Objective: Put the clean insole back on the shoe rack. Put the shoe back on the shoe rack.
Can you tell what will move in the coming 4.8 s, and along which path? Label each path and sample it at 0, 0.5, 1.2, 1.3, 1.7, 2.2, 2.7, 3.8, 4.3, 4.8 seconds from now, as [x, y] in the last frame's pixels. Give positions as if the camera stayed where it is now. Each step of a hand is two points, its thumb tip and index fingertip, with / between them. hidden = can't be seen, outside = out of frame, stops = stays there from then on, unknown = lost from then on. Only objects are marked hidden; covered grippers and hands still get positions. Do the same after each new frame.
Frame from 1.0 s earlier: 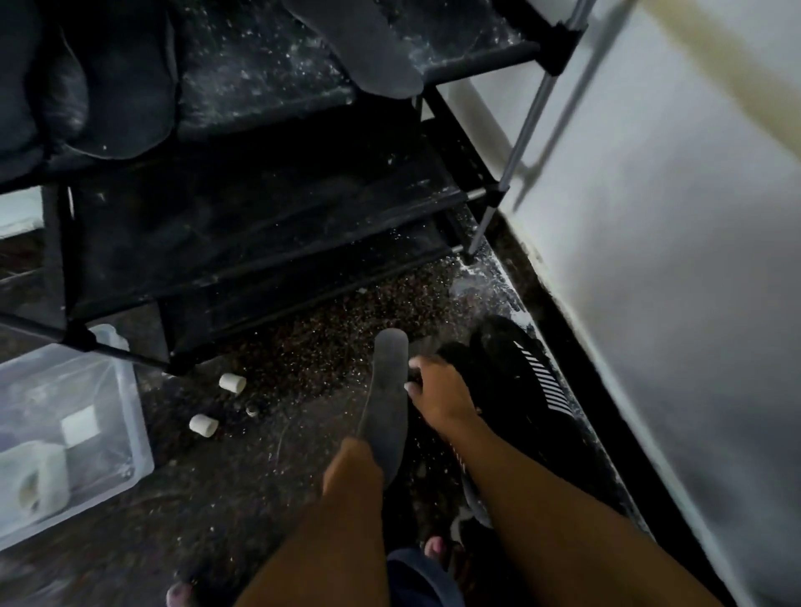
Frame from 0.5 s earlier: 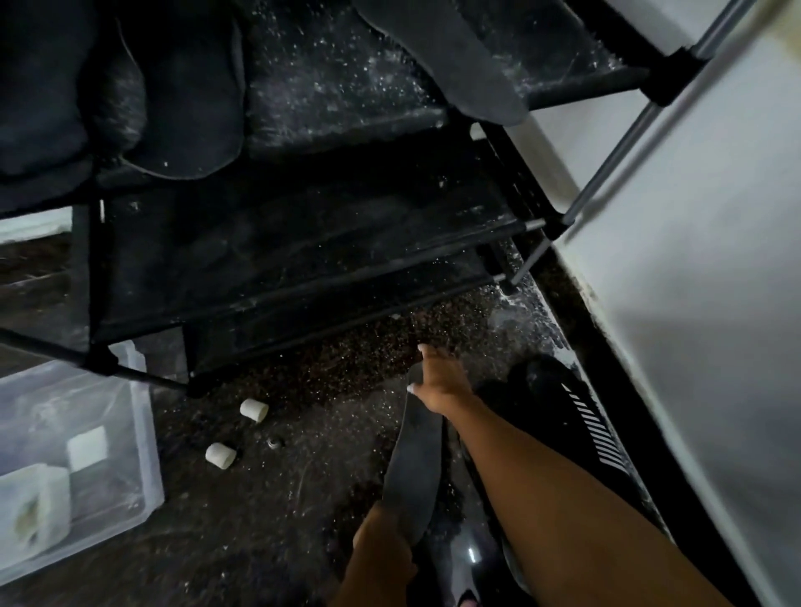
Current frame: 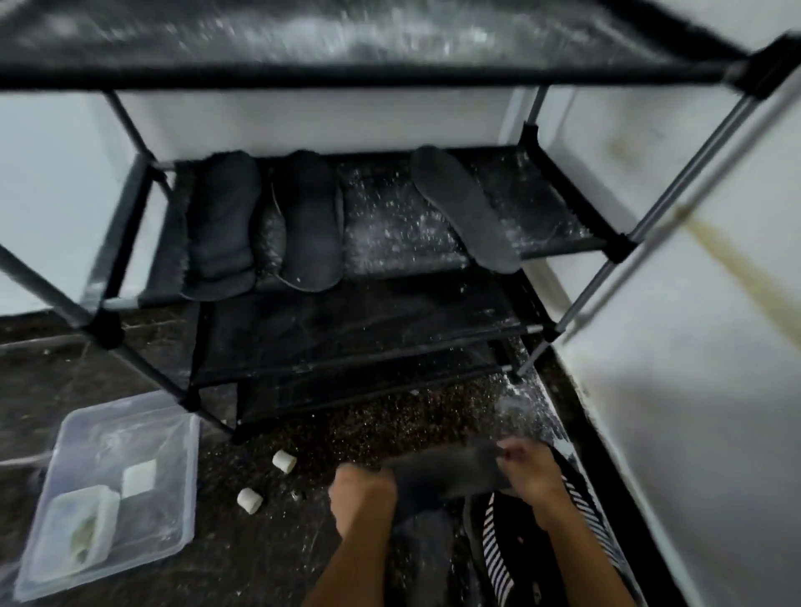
dark gray insole: [444, 474] [439, 316] [388, 204] [387, 203] [389, 209] stops
black sneaker with white stripes: [513, 551] [513, 551] [513, 551] [513, 551] [513, 551] [532, 545] [518, 556] hidden outside outside
black sneaker with white stripes: [583, 513] hidden hidden hidden hidden [583, 522] [578, 538] hidden outside outside
left hand: [381, 472]/[359, 484] [372, 237]/[360, 245] [396, 243]/[391, 236] [396, 237]/[393, 233] [458, 273]/[441, 250] outside/[570, 594] outside unknown
right hand: [499, 460]/[489, 452] [531, 422]/[514, 400] [420, 267]/[438, 265] [416, 266]/[437, 265] [504, 313]/[501, 339] [610, 596]/[613, 581] outside unknown

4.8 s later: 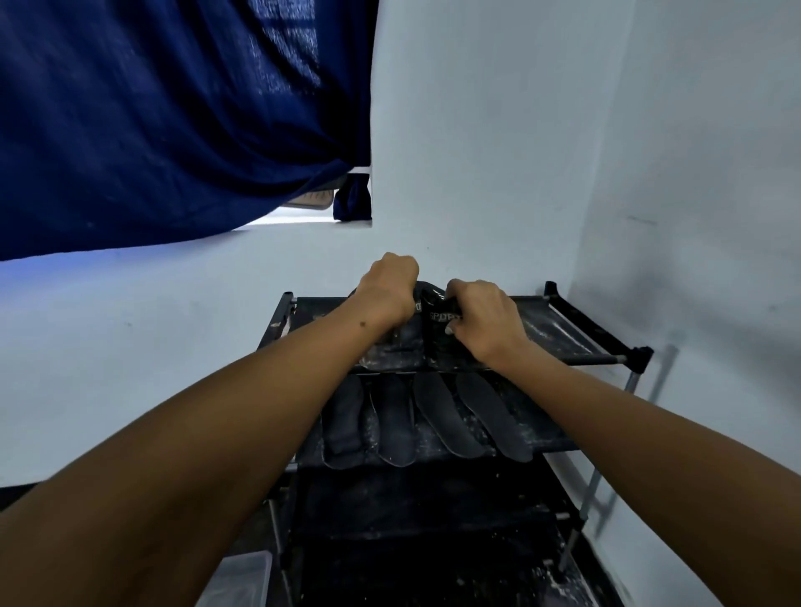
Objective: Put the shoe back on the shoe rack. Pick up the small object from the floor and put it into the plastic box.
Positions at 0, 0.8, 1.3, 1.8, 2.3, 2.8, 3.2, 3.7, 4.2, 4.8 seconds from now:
black sneaker with white stripes: [396, 342] [380, 326] hidden hidden hidden hidden hidden hidden hidden hidden
left hand: [389, 296]/[399, 292] [156, 601]/[174, 600] outside outside outside outside outside outside outside outside
right hand: [461, 319]/[453, 299] [390, 558]/[396, 551] outside outside outside outside outside outside outside outside

